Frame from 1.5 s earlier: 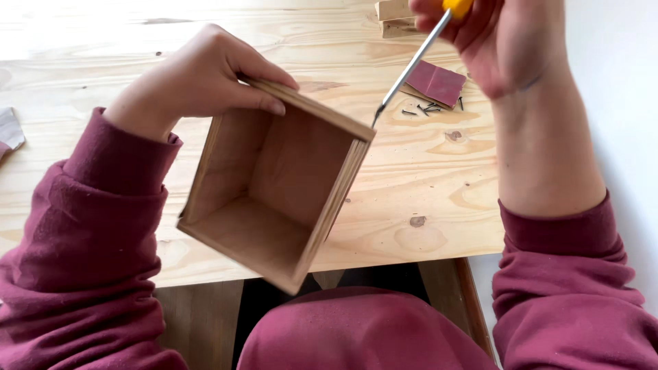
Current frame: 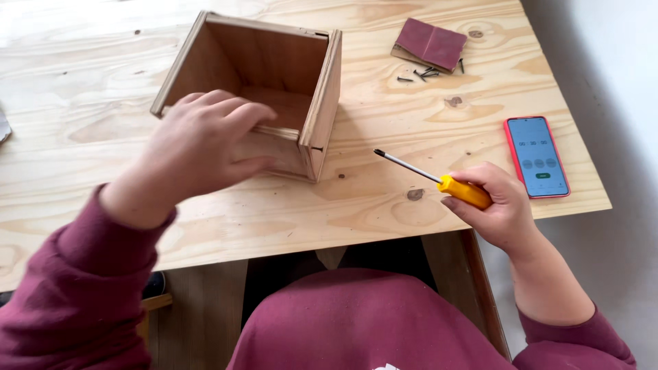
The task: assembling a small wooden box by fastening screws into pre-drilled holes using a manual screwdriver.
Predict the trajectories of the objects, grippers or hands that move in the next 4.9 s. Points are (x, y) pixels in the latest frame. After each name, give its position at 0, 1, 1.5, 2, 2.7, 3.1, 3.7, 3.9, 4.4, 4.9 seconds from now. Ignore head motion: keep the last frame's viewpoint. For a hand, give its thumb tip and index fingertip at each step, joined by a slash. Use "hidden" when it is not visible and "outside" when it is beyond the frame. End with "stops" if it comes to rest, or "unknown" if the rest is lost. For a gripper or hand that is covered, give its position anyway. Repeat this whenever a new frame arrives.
small wooden box: (257, 98) (239, 105) (240, 103) (237, 107) (236, 108) (237, 106) (244, 99) (241, 96) (248, 108) (245, 108)
yellow-handled screwdriver: (437, 181) (404, 173) (407, 168) (408, 165) (410, 168) (411, 168) (406, 164) (404, 156) (406, 158) (406, 162)
black screw: (318, 149) (323, 150) (334, 150) (337, 146) (340, 149) (335, 148) (330, 150) (327, 148) (328, 152) (327, 146)
left hand: (273, 162)/(271, 119) (326, 154)/(284, 147) (324, 151)/(291, 144) (323, 147)/(295, 142) (327, 150)/(296, 144) (327, 150)/(292, 145) (328, 148)/(294, 142) (326, 154)/(295, 134) (319, 154)/(296, 145) (316, 152)/(298, 138)
right hand: (444, 199)/(454, 177) (415, 186)/(422, 169) (418, 180)/(435, 165) (424, 178)/(432, 167) (419, 185)/(424, 171) (413, 192)/(428, 167) (409, 178)/(414, 158) (407, 169)/(411, 145) (405, 165)/(414, 147) (409, 179)/(423, 156)

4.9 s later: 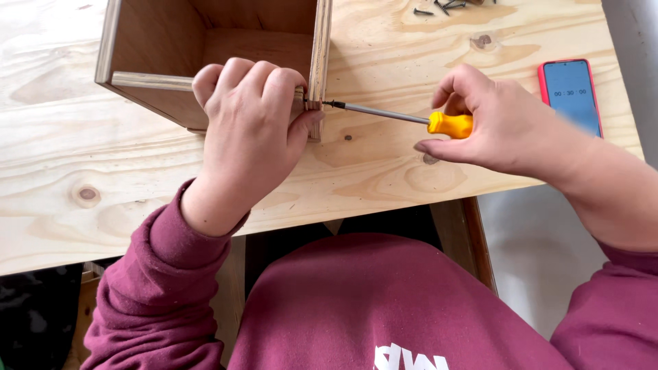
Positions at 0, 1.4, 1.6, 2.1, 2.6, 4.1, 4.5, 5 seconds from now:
small wooden box: (221, 57) (216, 41) (212, 40) (212, 38) (205, 35) stops
yellow-handled screwdriver: (424, 121) (424, 98) (425, 76) (429, 96) (426, 90) (411, 87) (415, 90) (408, 101)
black screw: (328, 103) (338, 89) (338, 87) (340, 81) hidden (322, 83) (328, 84) (328, 76)
left hand: (317, 113)/(294, 96) (295, 107)/(269, 89) (294, 108)/(268, 89) (296, 103)/(270, 83) (385, 78)/(356, 80) (288, 111)/(218, 95) (293, 113)/(221, 95) (285, 111)/(221, 84)
right hand: (426, 143)/(444, 114) (407, 109)/(446, 112) (408, 97)/(428, 86) (395, 113)/(420, 131) (413, 130)/(411, 91) (405, 95)/(429, 78) (401, 104)/(438, 93) (386, 106)/(409, 129)

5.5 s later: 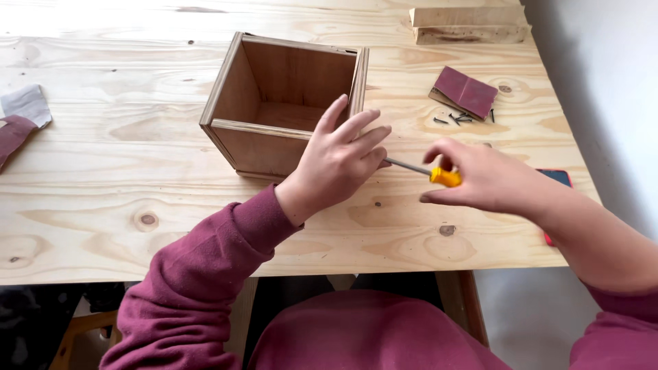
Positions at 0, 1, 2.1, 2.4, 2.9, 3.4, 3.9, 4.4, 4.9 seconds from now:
small wooden box: (288, 107) (291, 106) (293, 106) (295, 108) (332, 94) (331, 114) (348, 115) stops
yellow-handled screwdriver: (427, 173) (428, 170) (428, 170) (409, 192) (500, 176) (469, 188) (451, 195) (451, 195) (459, 188)
black screw: (363, 153) (357, 150) (357, 152) (359, 153) (324, 99) (266, 127) (294, 136) stops
left hand: (392, 154)/(375, 156) (335, 165)/(303, 142) (335, 166)/(305, 140) (336, 167)/(307, 139) (325, 138)/(290, 108) (297, 150)/(278, 153) (327, 154)/(308, 156) stops
right hand: (425, 201)/(431, 170) (431, 180)/(441, 174) (404, 179)/(426, 181) (384, 202)/(406, 205) (470, 185)/(471, 183) (442, 185)/(442, 168) (439, 115)/(442, 115) (397, 147)/(404, 142) (416, 169)/(435, 109)

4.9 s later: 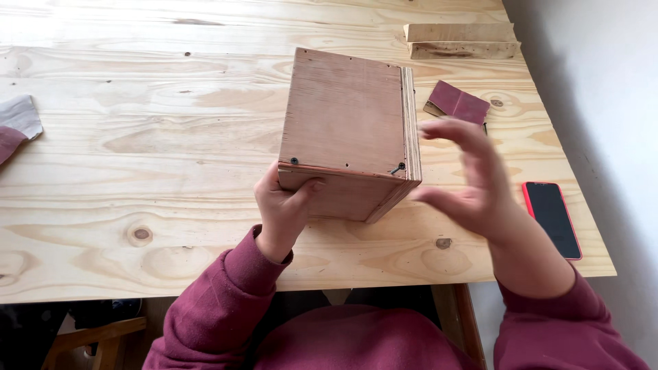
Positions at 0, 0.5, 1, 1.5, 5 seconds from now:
yellow-handled screwdriver: (454, 204) (459, 197) (551, 176) (495, 149) (456, 122)
left hand: (324, 177)/(308, 174) (319, 177)/(308, 168) (315, 178)/(305, 172) (318, 177)/(308, 169) (323, 182)/(269, 153)
right hand: (415, 190)/(433, 132) (476, 223)/(491, 203) outside/(616, 179) (640, 125)/(601, 102) (590, 24)/(456, 54)

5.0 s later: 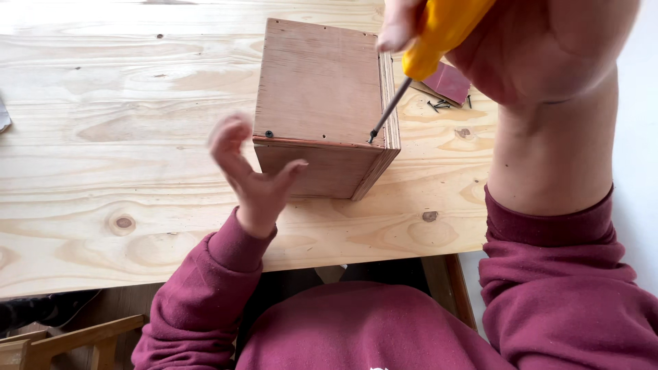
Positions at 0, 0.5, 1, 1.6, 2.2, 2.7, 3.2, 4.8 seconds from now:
small wooden box: (325, 108) (328, 113) (329, 111) (336, 110) (340, 115) (333, 114) (337, 114) (324, 113)
yellow-handled screwdriver: (413, 72) (405, 54) (412, 76) (398, 74) (395, 70) (420, 78) (388, 78) hidden
black screw: (371, 138) (376, 141) (373, 139) (376, 142) (395, 137) (391, 138) (406, 137) hidden
left hand: (301, 159)/(243, 130) (312, 151)/(273, 127) (313, 150)/(274, 126) (329, 65)/(238, 33) outside/(344, 20) outside/(367, 25) outside/(368, 42) unknown
right hand: outside/(415, 5) outside/(413, 1) outside/(432, 29) outside (346, 169)/(370, 94) (342, 165)/(360, 108) (343, 164)/(367, 108) (341, 165)/(365, 114)

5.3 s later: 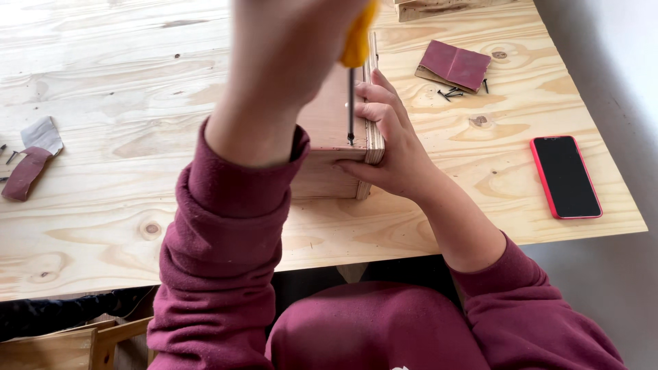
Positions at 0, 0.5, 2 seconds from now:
right hand: (332, 165)/(351, 110) (337, 159)/(356, 108) (353, 146)/(347, 118)

